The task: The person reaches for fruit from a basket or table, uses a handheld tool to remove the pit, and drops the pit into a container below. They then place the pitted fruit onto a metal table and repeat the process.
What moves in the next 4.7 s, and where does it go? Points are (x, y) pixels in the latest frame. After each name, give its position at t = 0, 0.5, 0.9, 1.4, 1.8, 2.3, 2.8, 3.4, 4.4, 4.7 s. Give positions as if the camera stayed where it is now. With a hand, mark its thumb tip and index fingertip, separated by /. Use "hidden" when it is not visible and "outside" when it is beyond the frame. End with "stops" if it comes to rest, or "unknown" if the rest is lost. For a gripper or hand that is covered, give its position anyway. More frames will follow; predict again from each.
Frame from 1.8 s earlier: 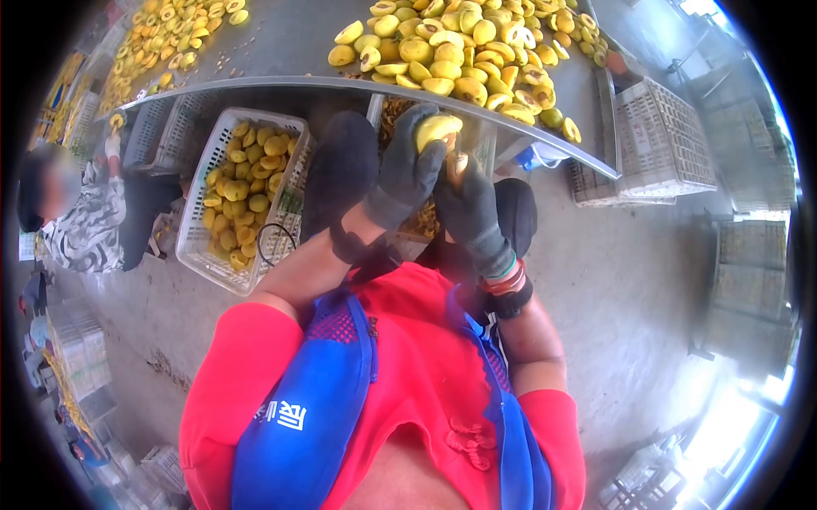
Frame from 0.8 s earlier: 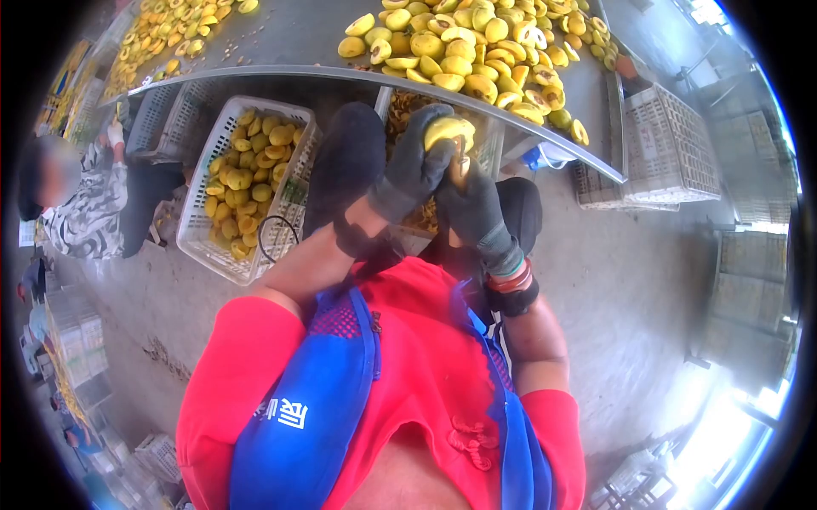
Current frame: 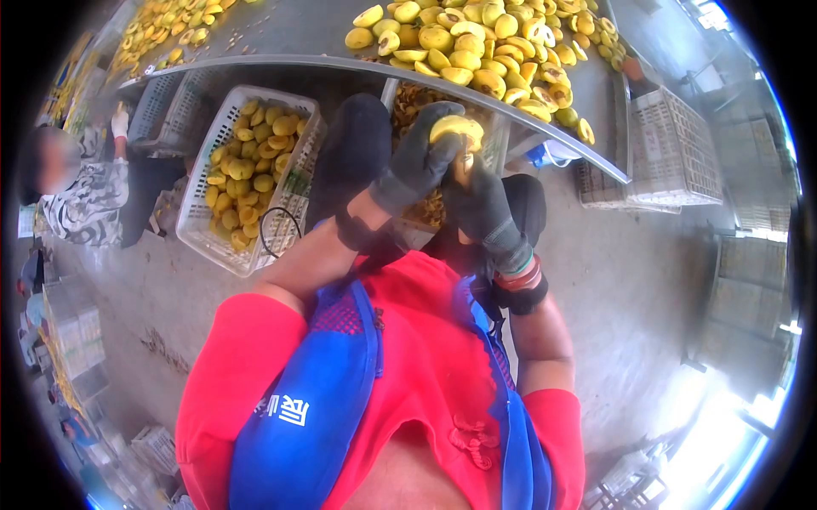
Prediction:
wooden-handled pitting tool: (463, 167) (461, 177) (463, 178) (460, 180) (462, 187) (460, 203) (451, 191) (441, 157) (453, 179) (459, 178)
yellow peach half: (457, 131) (456, 138) (457, 138) (456, 138) (461, 145) (456, 160) (448, 145) (350, 101) hidden hidden
left hand: (456, 138)/(455, 115) (456, 147)/(451, 119) (456, 152)/(460, 120) (455, 145)/(457, 119) (460, 150)/(468, 128) (454, 164)/(471, 144) (441, 143)/(461, 134) (329, 94)/(350, 88) (397, 45)/(401, 36) (387, 40)/(379, 36)
right hand: (446, 182)/(447, 163) (441, 195)/(440, 190) (444, 195)/(442, 190) (435, 201)/(429, 194) (444, 202)/(440, 192) (449, 213)/(443, 214) (444, 205)/(441, 206) (430, 158)/(426, 160) (438, 177)/(440, 179) (446, 179)/(447, 178)

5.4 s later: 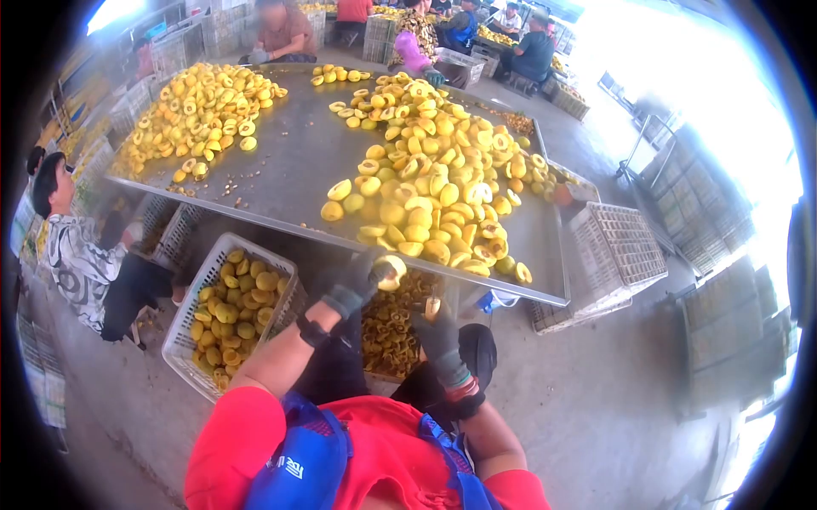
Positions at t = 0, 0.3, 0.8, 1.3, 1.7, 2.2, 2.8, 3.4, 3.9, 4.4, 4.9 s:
wooden-handled pitting tool: (431, 311) (436, 316) (439, 320) (421, 324) (418, 323) (417, 321) (415, 321) (413, 327) (407, 335) (400, 344) (385, 347)
yellow peach half: (389, 272) (409, 308) (412, 314) (396, 294) (403, 297) (404, 295) (405, 296) (408, 298) (398, 307) (399, 312) (358, 286)
left hand: (389, 269)/(382, 253) (413, 317)/(405, 297) (417, 323)/(407, 302) (392, 291)/(391, 281) (398, 302)/(401, 285) (402, 305)/(407, 290) (404, 305)/(400, 282) (406, 307)/(406, 288) (396, 314)/(401, 298) (395, 319)/(403, 301) (339, 278)/(356, 276)
right hand: (417, 312)/(424, 305) (417, 318)/(436, 303) (422, 321)/(436, 306) (406, 332)/(415, 321) (407, 328)/(416, 318) (405, 324)/(408, 317) (401, 323)/(402, 320) (401, 325)/(401, 320) (392, 349)/(389, 346) (390, 355)/(392, 366) (374, 348)/(374, 350)

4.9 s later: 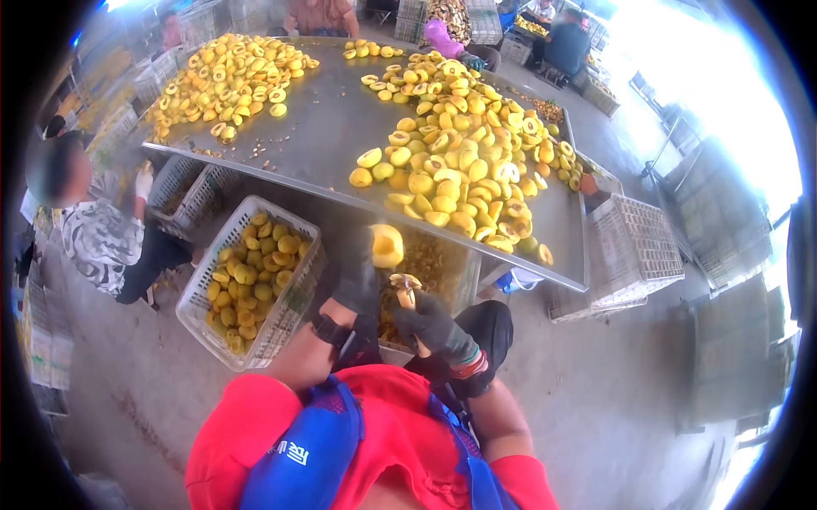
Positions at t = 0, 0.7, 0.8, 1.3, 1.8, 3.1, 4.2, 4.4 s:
wooden-handled pitting tool: (408, 307) (435, 290) (440, 285) hidden hidden (490, 313) (453, 322) (448, 303)
left hand: (368, 236)/(384, 236) (251, 257)/(235, 249) (270, 251)/(257, 239) (310, 249)/(300, 234) (324, 242)/(314, 226) (449, 179)/(453, 167) (425, 247)/(427, 239) (425, 253)/(431, 245)
right hand: (398, 307)/(397, 310) (437, 278)/(437, 275) (453, 270)/(449, 268) (749, 407)/(730, 443) (726, 438)/(718, 444) (505, 301)/(494, 301) (448, 311)/(444, 304) (437, 308)/(440, 302)

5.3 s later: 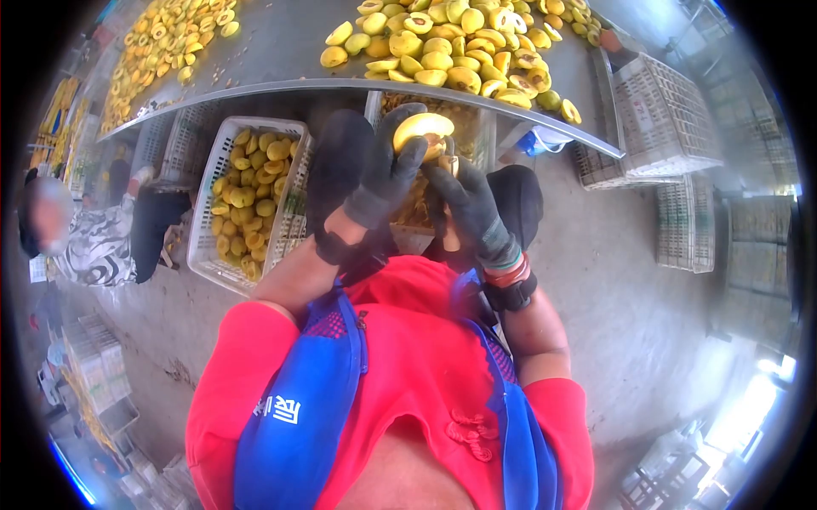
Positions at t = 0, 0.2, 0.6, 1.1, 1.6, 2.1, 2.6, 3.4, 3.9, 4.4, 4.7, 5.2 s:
wooden-handled pitting tool: (448, 173) (445, 173) (440, 172) (433, 171) (430, 199) (429, 198) (444, 184) (506, 137) (479, 140) (448, 153) (441, 153) (439, 154)
yellow peach half: (424, 133) (422, 132) (422, 135) (421, 139) (420, 151) (242, 169) hidden hidden hidden hidden hidden hidden
yellow peach half: hidden hidden hidden hidden hidden hidden hidden (461, 93) (439, 129) (407, 121) (414, 126) (418, 127)
left hand: (431, 144)/(422, 113) (428, 146)/(421, 114) (424, 149)/(422, 118) (419, 153)/(419, 128) (414, 155)/(427, 133) (247, 167)/(234, 166) (392, 80)/(396, 54) (467, 98)/(461, 67) (441, 137)/(440, 119) (396, 114)/(401, 96) (398, 113)/(408, 99) (416, 128)/(412, 104)
right hand: (433, 169)/(426, 172) (429, 167)/(423, 172) (424, 171)/(422, 175) (416, 170)/(413, 177) (416, 192)/(413, 201) (417, 183)/(419, 193) (432, 182)/(432, 190) (487, 133)/(505, 121) (464, 137)/(475, 118) (433, 158)/(448, 138) (424, 162)/(439, 148) (423, 159)/(435, 153)

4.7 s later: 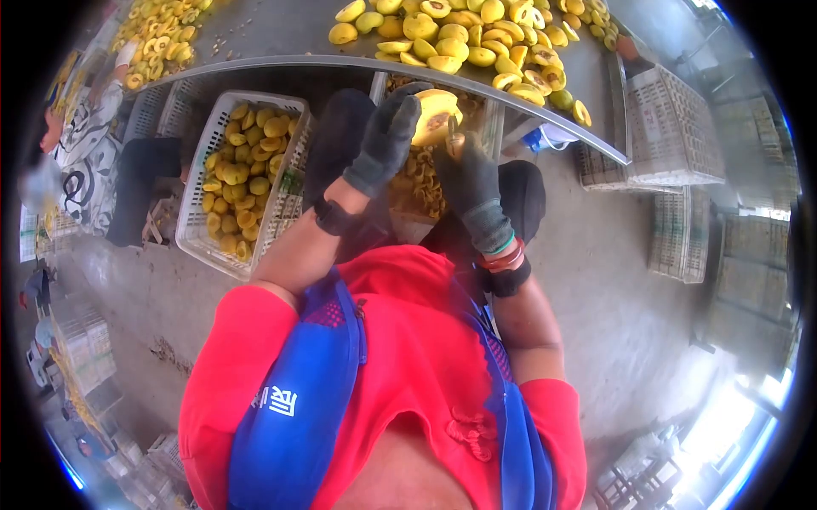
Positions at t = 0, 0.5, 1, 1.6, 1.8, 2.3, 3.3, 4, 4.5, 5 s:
wooden-handled pitting tool: (456, 145) (453, 147) (450, 154) (447, 164) (445, 165) (443, 162) (417, 169) (418, 188) (414, 160) (420, 144)
yellow peach half: (434, 116) (441, 119) (441, 124) (448, 131) (449, 138) (448, 129) (427, 137) (430, 154) (418, 118) (374, 111)
left hand: (419, 101)/(430, 86) (441, 120)/(435, 93) (437, 121)/(432, 105) (452, 128)/(450, 109) (447, 134)/(453, 112) (435, 124)/(442, 114) (402, 113)/(421, 110) (419, 134)/(431, 132) (371, 77)/(405, 92) (357, 103)/(364, 89)
right hand: (436, 153)/(454, 140) (436, 150)/(449, 144) (427, 162)/(440, 156) (428, 171)/(424, 173) (426, 170)/(421, 169) (424, 175)/(420, 166) (401, 180)/(398, 174) (402, 189)/(396, 192) (399, 174)/(397, 171) (407, 136)/(404, 136)

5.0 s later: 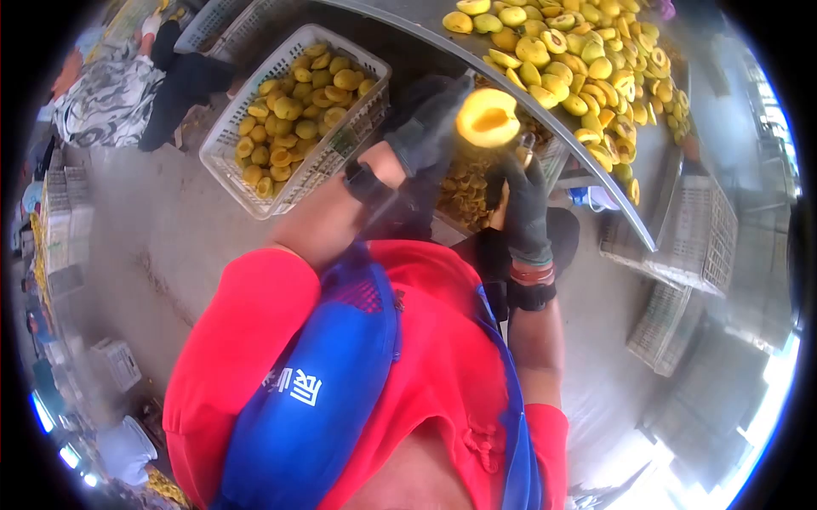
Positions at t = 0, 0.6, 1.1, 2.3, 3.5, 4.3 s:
wooden-handled pitting tool: (517, 168) (492, 191) (497, 203) (497, 195) (543, 159) (532, 173)
yellow peach half: (488, 117) (301, 99) hidden hidden hidden hidden
yellow peach half: hidden hidden hidden hidden (547, 127) (540, 146)
left hand: (478, 102)/(485, 92) (308, 106)/(296, 98) (295, 171)/(286, 150) (389, 35)/(383, 35) (546, 132)/(546, 99) (538, 156)/(541, 127)
right hand: (509, 156)/(504, 153) (487, 167)/(489, 160) (490, 180)/(493, 172) (488, 182)/(491, 183) (526, 156)/(539, 160) (517, 167)/(509, 174)

